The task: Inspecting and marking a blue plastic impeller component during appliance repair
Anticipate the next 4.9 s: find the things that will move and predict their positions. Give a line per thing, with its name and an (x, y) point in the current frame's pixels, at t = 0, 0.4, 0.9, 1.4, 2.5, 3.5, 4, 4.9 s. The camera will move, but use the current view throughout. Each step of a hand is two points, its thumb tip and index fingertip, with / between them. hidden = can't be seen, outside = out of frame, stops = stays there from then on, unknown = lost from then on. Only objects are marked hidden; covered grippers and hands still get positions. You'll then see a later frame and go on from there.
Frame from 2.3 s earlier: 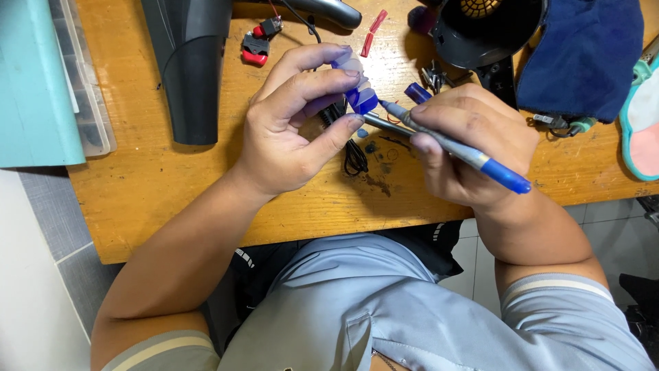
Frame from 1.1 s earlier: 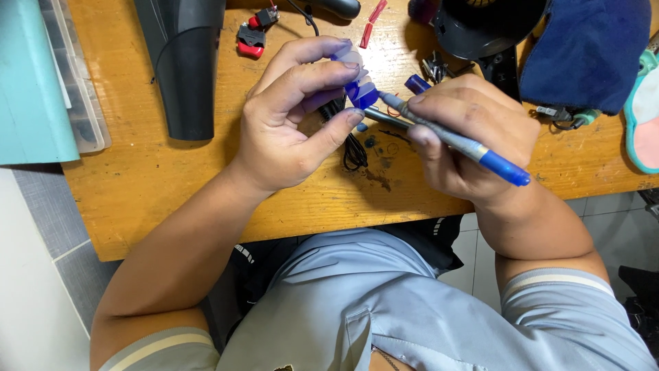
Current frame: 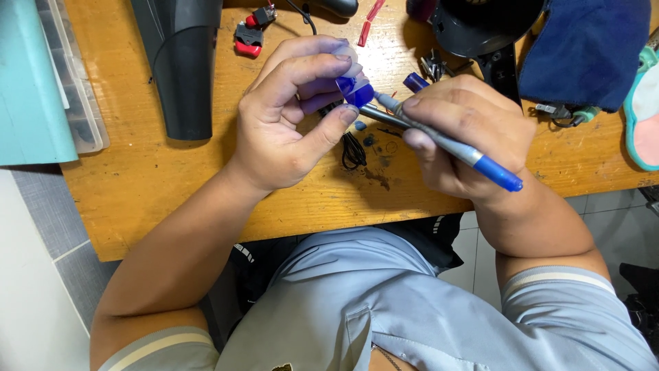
blue and translucent plastic impeller: (352, 80) (353, 80) (350, 79) (351, 80) (345, 79) (367, 96) (367, 114) (362, 119)
grey and blue marker pen: (448, 142) (454, 138) (454, 139) (453, 138) (483, 137) (475, 141) (472, 144) (477, 148)
left hand: (352, 110)/(345, 66) (351, 111)/(343, 66) (348, 109)/(341, 64) (351, 111)/(344, 69) (335, 102)/(331, 53) (365, 133)/(367, 63) (364, 138)/(375, 84) (362, 139)/(375, 86)
right hand: (413, 132)/(405, 109) (422, 128)/(414, 106) (420, 132)/(412, 109) (419, 129)/(412, 107) (447, 128)/(440, 102) (441, 142)/(435, 107) (435, 144)/(424, 117) (438, 145)/(428, 115)

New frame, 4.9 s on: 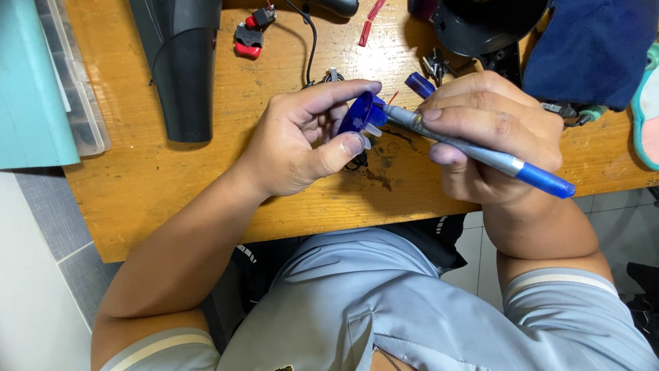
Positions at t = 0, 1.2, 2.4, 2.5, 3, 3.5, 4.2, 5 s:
right hand: (436, 148)/(427, 117) (426, 160)/(418, 132) (438, 153)/(428, 124) (440, 156)/(429, 126) (435, 159)/(425, 126) (439, 151)/(427, 124) (430, 161)/(419, 133) (440, 160)/(430, 127)

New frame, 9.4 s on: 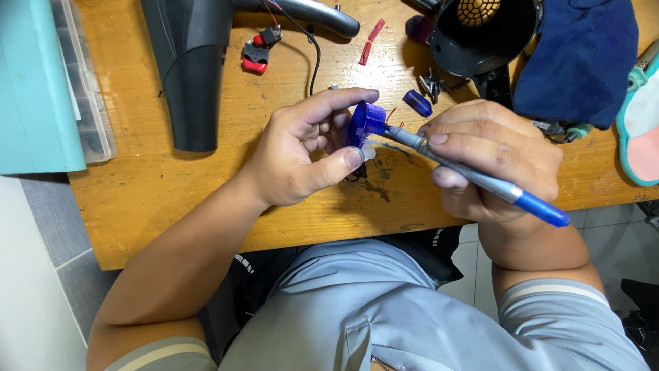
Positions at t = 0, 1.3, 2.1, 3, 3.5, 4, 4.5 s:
blue and translucent plastic impeller: (364, 127) (352, 99) (358, 104) (360, 106) stops
grey and blue marker pen: (475, 174) (474, 161) (450, 161) (450, 158) (450, 159) stops
left hand: (361, 155)/(372, 95) (351, 142)/(347, 74) (353, 129)/(351, 76) stops
right hand: (439, 173)/(434, 142) (443, 158)/(431, 132) (408, 160)/(400, 135) (410, 156)/(404, 132) (410, 154)/(404, 131) (408, 163)/(399, 140) (409, 163)/(399, 140)

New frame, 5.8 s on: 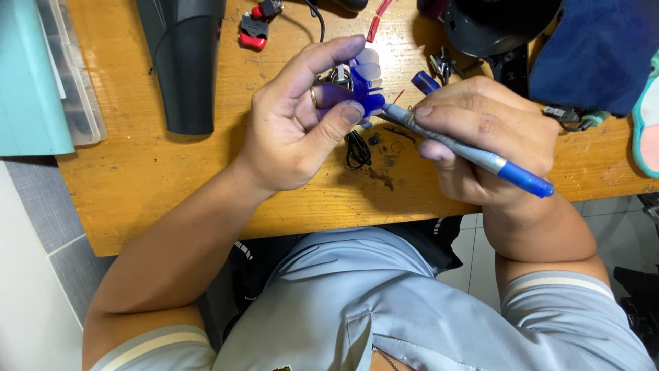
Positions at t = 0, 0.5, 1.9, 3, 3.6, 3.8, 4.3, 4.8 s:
grey and blue marker pen: (465, 149) (470, 148) (487, 142) (478, 149) (471, 155) (463, 158) (471, 152) (478, 151)
left hand: (357, 108)/(355, 44) (359, 111)/(362, 46) (353, 111)/(359, 45) (357, 110)/(361, 46) (359, 110)/(359, 50) stops
right hand: (427, 142)/(418, 117) (431, 144)/(420, 117) (447, 139)/(437, 115) (438, 144)/(428, 120) (433, 151)/(422, 125) (424, 159)/(414, 130) (429, 146)/(421, 122) (434, 150)/(422, 125)

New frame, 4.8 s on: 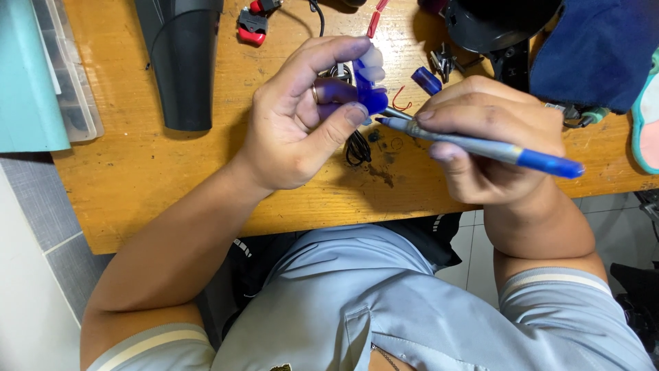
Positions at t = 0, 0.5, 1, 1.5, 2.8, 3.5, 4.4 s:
blue and translucent plastic impeller: (369, 79) (357, 69) (372, 84) (368, 80) (356, 80) stops
grey and blue marker pen: (479, 145) (499, 137) (472, 143) (466, 144) (444, 150) (447, 145) (446, 150)
left hand: (362, 107)/(363, 45) (350, 98)/(351, 23) (369, 116)/(366, 42) (368, 111)/(361, 43) (364, 111)/(337, 60) stops
right hand: (435, 145)/(423, 120) (461, 133)/(452, 105) (426, 141)/(415, 115) (422, 138)/(414, 113) (407, 138)/(409, 115) (415, 135)/(418, 108) (409, 138)/(411, 114)

